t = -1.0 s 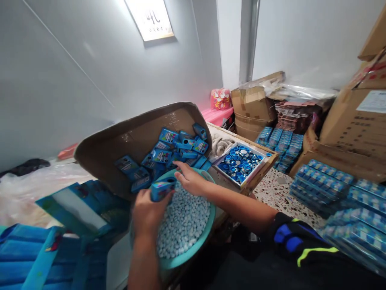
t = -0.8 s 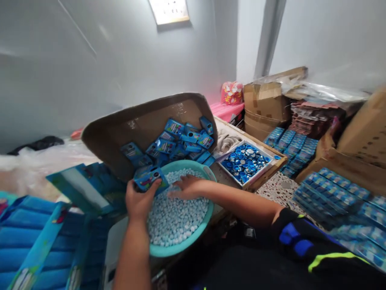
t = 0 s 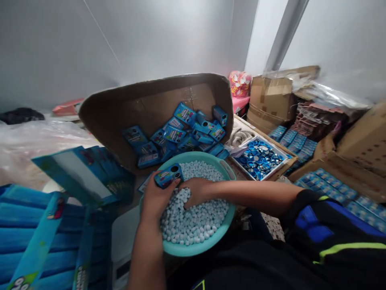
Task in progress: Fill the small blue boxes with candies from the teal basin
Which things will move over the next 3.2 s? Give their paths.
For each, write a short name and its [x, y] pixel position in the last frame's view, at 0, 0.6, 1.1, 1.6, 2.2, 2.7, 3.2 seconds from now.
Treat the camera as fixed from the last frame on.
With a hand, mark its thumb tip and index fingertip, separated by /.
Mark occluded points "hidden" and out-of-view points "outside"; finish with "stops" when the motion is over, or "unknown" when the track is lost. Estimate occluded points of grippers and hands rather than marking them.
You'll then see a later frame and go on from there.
small blue candy box: [169, 175] [178, 180] [179, 181] [180, 182] [175, 181] [180, 184] [176, 184]
handful of pale blue candies: [183, 196] [187, 157] [186, 163] [182, 175] hidden hidden hidden
left hand: [177, 177]/[165, 172] [186, 185]/[179, 176] [187, 185]/[180, 174] [188, 186]/[182, 173] [183, 185]/[176, 177] [184, 187]/[184, 177] [184, 186]/[179, 173]
right hand: [182, 209]/[177, 194] [172, 165]/[181, 159] [173, 161]/[187, 159] [176, 159]/[180, 170] [183, 182]/[175, 187] [175, 184]/[164, 173] [180, 182]/[161, 176]

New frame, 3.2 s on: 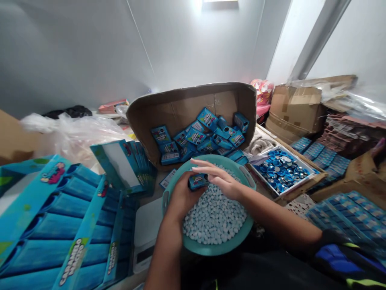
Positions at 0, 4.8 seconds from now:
large open cardboard box: [193, 121] [301, 208]
small blue candy box: [198, 181] [205, 176]
left hand: [206, 184]/[202, 171] [202, 183]/[186, 167]
right hand: [207, 179]/[190, 171] [322, 197]/[312, 191]

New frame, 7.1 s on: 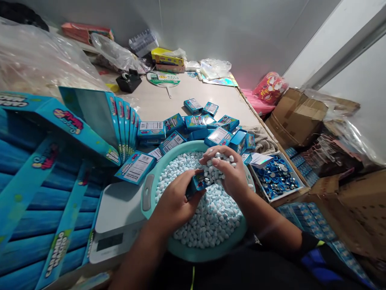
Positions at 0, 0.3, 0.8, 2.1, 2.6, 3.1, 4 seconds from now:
small blue candy box: [198, 183] [196, 181] [200, 178] [200, 176] [213, 188] [210, 190] [64, 255]
handful of pale blue candies: [218, 165] [213, 170] [209, 169] hidden hidden hidden hidden
left hand: [202, 188]/[203, 173] [201, 185]/[201, 169] [199, 184]/[201, 167] [202, 180]/[205, 165] [214, 197]/[217, 180] [212, 197]/[213, 178] [94, 251]/outside
right hand: [212, 160]/[212, 158] [217, 151]/[214, 160] [212, 149]/[210, 161] [208, 170]/[205, 171] [224, 163]/[211, 163] [242, 166]/[215, 145] [140, 170]/[136, 142]

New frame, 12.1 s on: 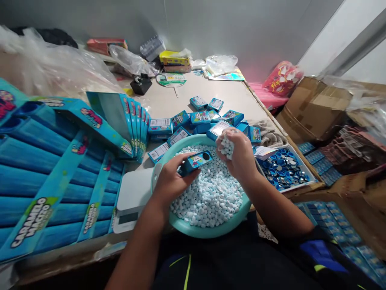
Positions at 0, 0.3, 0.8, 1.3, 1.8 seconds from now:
small blue candy box: [196, 162] [197, 165] [199, 165] [196, 165] [186, 158]
handful of pale blue candies: [227, 146] [219, 143] [219, 145] [217, 149] [204, 150]
left hand: [199, 169]/[195, 155] [201, 172]/[198, 156] [201, 173]/[199, 157] [200, 172]/[199, 156] [192, 166]/[185, 151]
right hand: [225, 133]/[225, 139] [219, 131]/[218, 136] [222, 132]/[221, 136] [222, 132]/[220, 140] [205, 140]/[201, 143]

